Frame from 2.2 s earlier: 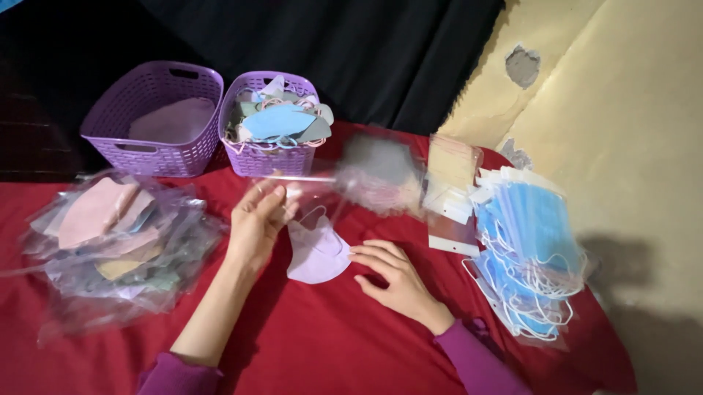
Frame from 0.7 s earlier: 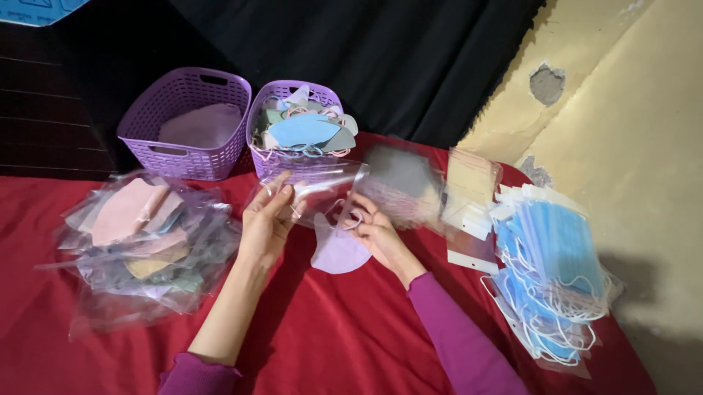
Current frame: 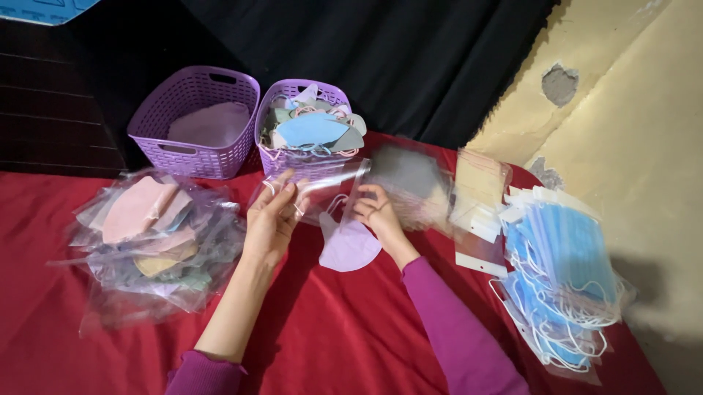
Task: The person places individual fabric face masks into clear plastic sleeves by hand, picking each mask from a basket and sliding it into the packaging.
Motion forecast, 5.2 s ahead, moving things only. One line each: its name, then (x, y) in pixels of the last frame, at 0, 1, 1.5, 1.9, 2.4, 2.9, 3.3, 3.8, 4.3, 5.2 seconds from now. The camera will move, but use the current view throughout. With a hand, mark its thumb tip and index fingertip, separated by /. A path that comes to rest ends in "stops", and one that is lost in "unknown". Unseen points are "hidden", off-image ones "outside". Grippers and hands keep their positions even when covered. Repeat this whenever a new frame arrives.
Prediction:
lilac fabric face mask: (349, 245) (343, 235) (356, 243) (349, 244) (361, 235) (402, 249) (399, 254) (387, 265) (401, 254) (384, 259)
clear plastic sleeve: (319, 193) (306, 192) (306, 196) (307, 194) (310, 194) (328, 215) (336, 222) (330, 228) (338, 234) (344, 233)
left hand: (293, 185)/(289, 171) (284, 183)/(281, 169) (284, 184)/(281, 170) (284, 184)/(283, 169) (285, 185)/(282, 171) (316, 197)/(310, 180) (338, 211)/(334, 187) (330, 213)/(335, 201) (333, 217)/(337, 202) (356, 252)/(352, 206)
right hand: (355, 205)/(360, 187) (359, 249)/(342, 234) (363, 253)/(365, 225) (361, 248)/(335, 249) (382, 231)/(385, 222) (420, 243)/(427, 226) (413, 246)/(424, 226) (398, 253)/(399, 240) (415, 248)/(416, 237) (392, 262)/(386, 253)

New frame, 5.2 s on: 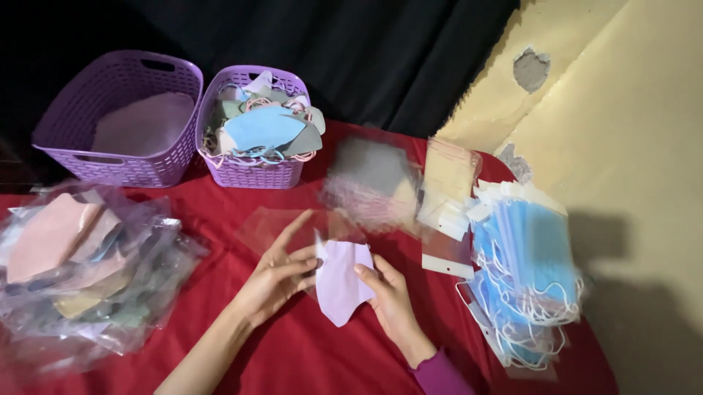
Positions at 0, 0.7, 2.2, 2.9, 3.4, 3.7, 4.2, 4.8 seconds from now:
lilac fabric face mask: (343, 280) (349, 279) (339, 282) (338, 279) (343, 285) (336, 266) (335, 265) (323, 254)
clear plastic sleeve: (302, 244) (299, 245) (293, 250) (296, 245) (312, 257) (304, 253) stops
left hand: (316, 266)/(311, 212) (325, 267)/(310, 212) (320, 266)/(314, 216) (318, 262)/(315, 214) (329, 281)/(329, 225) (318, 265)/(314, 221) (325, 264)/(327, 224) (316, 258)/(320, 233)
right hand: (357, 268)/(352, 256) (355, 269)/(352, 263) (356, 269)/(350, 268) (359, 266)/(358, 257) (359, 265)/(355, 255) (360, 265)/(357, 250) (363, 263)/(361, 248) (362, 264)/(368, 250)

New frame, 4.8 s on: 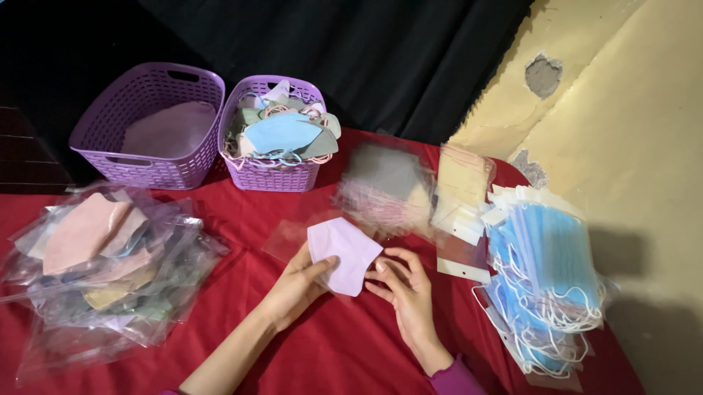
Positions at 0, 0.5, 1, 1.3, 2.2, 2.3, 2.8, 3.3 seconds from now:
lilac fabric face mask: (342, 256) (353, 271) (329, 250) (339, 250) (348, 267) (348, 267) (271, 227) (103, 215)
clear plastic sleeve: (326, 251) (334, 258) (321, 252) (337, 259) (359, 274) (361, 275) (282, 233) (112, 219)
left hand: (335, 259)/(338, 235) (349, 272)/(350, 232) (331, 254)/(335, 235) (351, 277)/(359, 260) (334, 256)/(351, 237) (335, 261)/(349, 241) (237, 227)/(240, 199) (97, 208)/(71, 177)
right hand: (380, 266)/(385, 253) (377, 270)/(370, 260) (367, 276)/(363, 265) (370, 275)/(369, 270) (384, 268)/(377, 254) (384, 268)/(378, 252) (399, 256)/(390, 247) (384, 267)/(376, 255)

